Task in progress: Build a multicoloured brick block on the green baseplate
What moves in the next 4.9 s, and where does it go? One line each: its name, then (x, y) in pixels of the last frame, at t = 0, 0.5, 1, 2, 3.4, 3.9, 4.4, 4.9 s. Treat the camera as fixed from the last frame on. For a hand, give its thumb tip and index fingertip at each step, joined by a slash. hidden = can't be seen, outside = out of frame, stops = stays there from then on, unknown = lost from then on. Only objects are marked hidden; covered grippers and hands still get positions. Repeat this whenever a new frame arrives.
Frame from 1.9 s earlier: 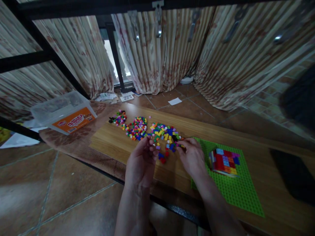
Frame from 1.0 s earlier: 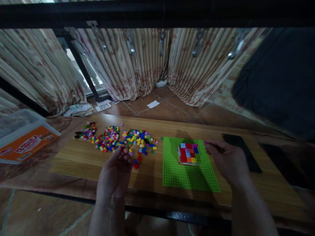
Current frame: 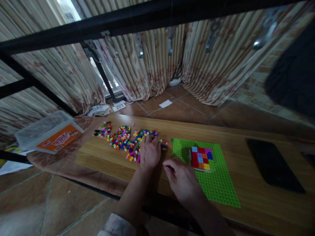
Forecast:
small magenta brick: hidden hidden hidden hidden (167, 161) (173, 160) (179, 160) (187, 159)
left hand: (159, 143)/(161, 138) (160, 143)/(163, 142) (177, 152)/(175, 150) (188, 157)/(187, 157) (193, 164)/(193, 161) (161, 163)/(166, 159) (164, 161)/(167, 164) (187, 162)/(189, 161)
right hand: (168, 167)/(162, 169) (167, 163)/(163, 164) (190, 156)/(185, 152) (213, 155)/(211, 153) (209, 152)/(209, 151) (225, 147)/(226, 145) (218, 150)/(218, 148) (195, 161)/(193, 157)

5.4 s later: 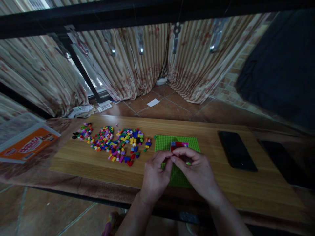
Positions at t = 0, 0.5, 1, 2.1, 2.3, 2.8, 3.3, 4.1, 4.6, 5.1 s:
small magenta brick: (172, 155) (193, 148) (188, 146) (187, 144) (187, 144) hidden hidden hidden hidden hidden
blue brick: hidden hidden hidden hidden hidden hidden hidden hidden (170, 148) (183, 159)
left hand: (172, 159)/(176, 157) (169, 158)/(170, 153) (172, 160)/(173, 155) (173, 161)/(173, 155) (172, 161)/(173, 155) (155, 160)/(159, 159) (133, 156)/(136, 154) (150, 144)/(150, 143) (171, 156)/(169, 145) (184, 163)/(187, 154)
right hand: (172, 157)/(171, 156) (194, 146)/(194, 146) (189, 146)/(187, 145) (186, 144)/(186, 142) (187, 144)/(186, 142) (200, 139)/(198, 140) (196, 140)/(195, 141) (200, 140)/(199, 140) (178, 155)/(176, 149) (186, 161)/(180, 158)

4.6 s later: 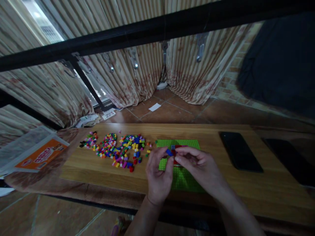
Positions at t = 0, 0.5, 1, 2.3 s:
blue brick: (169, 152) (183, 162) (187, 151) (186, 149)
left hand: (171, 159)/(168, 149) (185, 165)/(186, 157) (175, 158)/(176, 150) (179, 161)/(183, 150)
right hand: (177, 158)/(175, 152) (185, 164)/(181, 161) (191, 153)/(189, 153) (186, 148)/(188, 149)

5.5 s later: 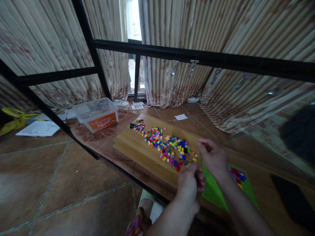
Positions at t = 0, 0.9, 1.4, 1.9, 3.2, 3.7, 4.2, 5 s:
orange brick: hidden hidden hidden (189, 153) (208, 162) (202, 163) (184, 155) (202, 163)
left hand: (192, 157)/(199, 165) (199, 163)/(204, 171) (195, 158)/(200, 168) (182, 151)/(188, 155) (211, 165)/(212, 163) (205, 161)/(204, 160) (183, 153)/(182, 152) (206, 162)/(198, 160)
right hand: (197, 145)/(195, 145) (179, 143)/(176, 142) (169, 138)/(167, 137) (190, 157)/(191, 149) (213, 164)/(204, 162) (212, 160)/(201, 160) (192, 164)/(188, 159) (210, 167)/(205, 160)

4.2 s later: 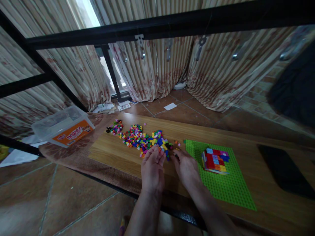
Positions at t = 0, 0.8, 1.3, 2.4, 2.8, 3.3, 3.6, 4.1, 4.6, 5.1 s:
orange brick: (160, 150) (178, 154) (197, 162) (177, 160) stops
blue brick: hidden hidden hidden hidden hidden (210, 165) (234, 159) (222, 156) stops
left hand: (158, 148)/(157, 147) (180, 153)/(176, 152) (203, 161)/(195, 159) (164, 156)/(169, 152) (167, 151)/(169, 151) (210, 163)/(211, 175) (214, 164)/(214, 159) (232, 172)/(223, 158) stops
right hand: (174, 156)/(170, 151) (186, 158)/(180, 151) (202, 166)/(196, 161) (180, 162)/(176, 159) (184, 161)/(179, 157) (216, 170)/(210, 164) (240, 163)/(235, 161) (228, 158)/(225, 158) (227, 155)/(228, 154) (226, 156)/(228, 155)

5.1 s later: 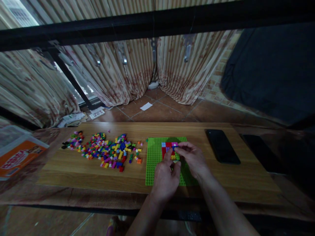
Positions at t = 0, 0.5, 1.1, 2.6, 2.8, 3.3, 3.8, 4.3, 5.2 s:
orange brick: (139, 161) (139, 161) (139, 161) (169, 148) stops
left hand: (180, 162)/(176, 151) (159, 154)/(158, 148) (126, 162)/(130, 161) (168, 151)/(172, 147) (169, 150)/(172, 146) (167, 152)/(170, 146) (166, 155)/(172, 148) (166, 157)/(171, 147) (126, 153)/(131, 148)
right hand: (174, 148)/(178, 146) (189, 139)/(189, 141) (190, 141)/(191, 142) (186, 140)/(187, 142) (187, 140)/(187, 142) (187, 140)/(187, 142) (186, 140)/(186, 143) (182, 142)/(182, 145) (179, 143)/(181, 143)

